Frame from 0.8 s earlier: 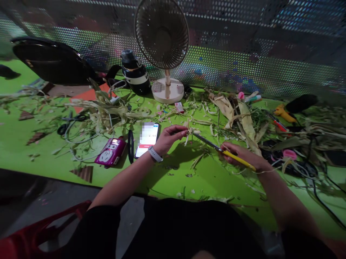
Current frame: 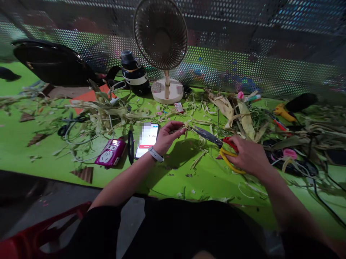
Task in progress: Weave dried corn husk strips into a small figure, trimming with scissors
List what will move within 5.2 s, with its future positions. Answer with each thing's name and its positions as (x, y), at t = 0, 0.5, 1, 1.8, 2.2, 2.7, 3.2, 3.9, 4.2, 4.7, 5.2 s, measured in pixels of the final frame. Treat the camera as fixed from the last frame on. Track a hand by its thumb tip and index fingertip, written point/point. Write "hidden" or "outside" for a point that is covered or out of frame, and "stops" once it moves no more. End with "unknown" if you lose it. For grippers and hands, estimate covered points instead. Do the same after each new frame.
scissors with red and yellow handles: (220, 144) (220, 146) (225, 144) (216, 148) (217, 149) (216, 149) (221, 143) (216, 140) (214, 146) (220, 136) (218, 137)
small woven corn husk figure: (187, 129) (188, 130) (189, 129) (197, 137) (198, 137) (198, 137) (199, 138) (205, 146) (204, 147) (206, 151) (205, 150)
left hand: (186, 131)/(182, 125) (187, 134)/(184, 127) (185, 131)/(181, 126) (192, 138)/(188, 134) (192, 138)/(189, 135) (192, 138)/(189, 136) (194, 140)/(191, 134) (203, 151)/(201, 146) (200, 145)/(199, 145) (203, 151)/(205, 151) (203, 150)/(204, 147)
right hand: (220, 153)/(229, 143) (220, 154)/(227, 146) (219, 151)/(227, 148) (213, 158)/(218, 154) (214, 159)/(219, 155) (214, 159)/(218, 155) (216, 149)/(222, 150) (206, 151)/(214, 143) (205, 155)/(212, 145) (209, 150)/(211, 146) (208, 149)/(209, 146)

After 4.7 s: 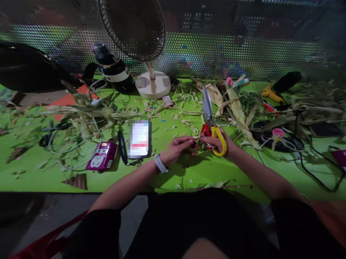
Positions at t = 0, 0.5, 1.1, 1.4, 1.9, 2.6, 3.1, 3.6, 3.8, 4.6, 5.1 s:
scissors with red and yellow handles: (210, 124) (208, 126) (209, 125) (203, 135) (203, 137) (200, 137) (209, 130) (213, 133) (207, 140) stops
small woven corn husk figure: (198, 141) (197, 140) (175, 121) (174, 121) (182, 125) (194, 138) (188, 131) (182, 127) (183, 132) (186, 135) (186, 135)
left hand: (195, 142)/(197, 142) (195, 140)/(197, 138) (174, 120)/(174, 123) (172, 120)/(173, 123) (179, 126)/(180, 127) (192, 136)/(192, 136) (184, 133)/(186, 133) (177, 128)/(176, 129) (180, 131)/(179, 133) (184, 134)/(182, 136) (183, 135)/(182, 136)
right hand: (201, 140)/(203, 136) (200, 138)/(201, 136) (210, 136)/(212, 136) (201, 146)/(208, 142) (199, 145)/(207, 143) (195, 150)/(203, 140) (205, 143)/(208, 137) (212, 143)/(214, 139) (207, 149)/(210, 144) (204, 150)/(207, 146) (204, 150)/(207, 146)

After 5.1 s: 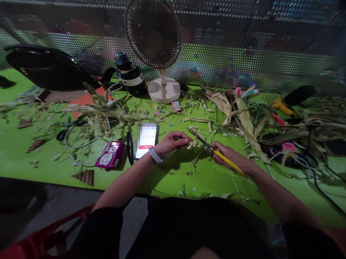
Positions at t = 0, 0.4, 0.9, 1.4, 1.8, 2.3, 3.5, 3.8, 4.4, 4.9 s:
scissors with red and yellow handles: (213, 149) (216, 142) (210, 137) stops
small woven corn husk figure: (194, 141) (197, 137) (194, 132) (196, 137) (196, 141) (198, 142) (199, 144) (198, 140) stops
left hand: (191, 141)/(189, 142) (190, 139)/(192, 136) (190, 135)/(190, 130) (195, 139)/(194, 137) (194, 138)/(195, 136) (196, 143)/(197, 140) (200, 148)/(199, 143) (193, 138)/(195, 139) (196, 142)/(194, 141) (196, 142)/(195, 138)
right hand: (210, 158)/(213, 154) (210, 147)/(220, 147) (215, 141)/(215, 133) (201, 139)/(197, 130) (202, 143)/(192, 135) (204, 143)/(196, 133) (202, 143)/(194, 128) (203, 139)/(195, 127) (200, 141)/(193, 127) (200, 142)/(193, 128)

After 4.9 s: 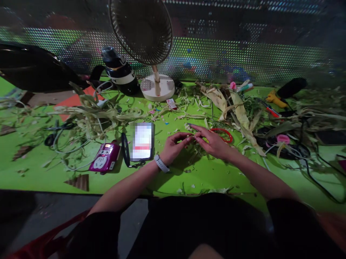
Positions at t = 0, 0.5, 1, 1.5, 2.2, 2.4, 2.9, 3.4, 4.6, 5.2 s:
small woven corn husk figure: (195, 139) (190, 138) (191, 137) (191, 135) (190, 135) (191, 135) (191, 134) (186, 129) (181, 126) (191, 136)
left hand: (192, 139)/(192, 136) (188, 136)/(186, 136) (189, 136)/(185, 142) (188, 134)/(188, 142) (188, 133)/(186, 142) (188, 134)/(186, 141) (192, 138)/(192, 136) (187, 132)/(187, 134) (182, 129)/(182, 128) (190, 136)/(195, 138)
right hand: (196, 139)/(189, 126) (193, 143)/(189, 128) (194, 142)/(188, 129) (194, 142)/(189, 129) (193, 142)/(189, 131) (192, 142)/(188, 131) (192, 141)/(189, 130) (212, 137)/(214, 134) (211, 141)/(215, 136) (206, 133)/(204, 133)

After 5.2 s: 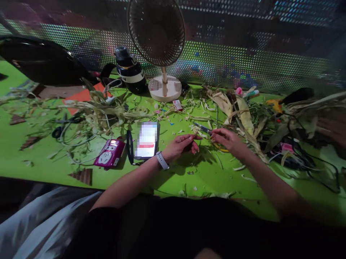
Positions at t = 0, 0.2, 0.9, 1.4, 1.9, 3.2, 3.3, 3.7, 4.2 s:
small woven corn husk figure: (196, 137) (197, 141) (197, 142) (195, 140) (193, 137) (188, 136) stops
thin corn husk strip: (215, 148) (209, 149) (212, 149) (210, 148) (209, 147) (202, 149) (202, 148) (202, 144) (202, 143)
left hand: (196, 138)/(200, 140) (197, 139)/(200, 144) (196, 143)/(197, 146) (194, 139)/(194, 142) (190, 133)/(191, 139) (188, 131)/(188, 132) stops
right hand: (212, 136)/(209, 135) (197, 135)/(197, 138) (196, 134)/(202, 139) (196, 141)/(196, 141) (200, 140)/(199, 142) (197, 148)/(193, 148) (195, 146)/(193, 148) (196, 143)/(194, 145) (197, 141)/(196, 144)

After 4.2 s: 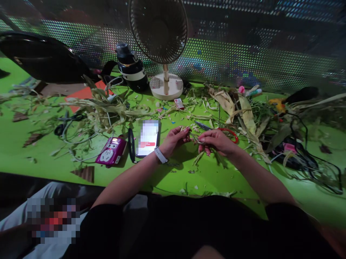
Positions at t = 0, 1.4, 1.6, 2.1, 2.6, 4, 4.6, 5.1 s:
small woven corn husk figure: (191, 134) (193, 131) (194, 131) (194, 134) (193, 138) (192, 123) (194, 132) (193, 134)
left hand: (189, 131)/(189, 131) (189, 130)/(188, 128) (190, 130)/(189, 128) (190, 131)/(190, 130) (192, 138)/(193, 137) (182, 118)/(187, 121) (195, 135)/(192, 135) (193, 132)/(193, 137)
right hand: (199, 140)/(198, 143) (201, 135)/(197, 142) (196, 140)/(196, 142) (197, 140)/(197, 143) (199, 137)/(196, 137) (200, 125)/(199, 128) (196, 129)/(195, 132) (196, 131)/(196, 134)

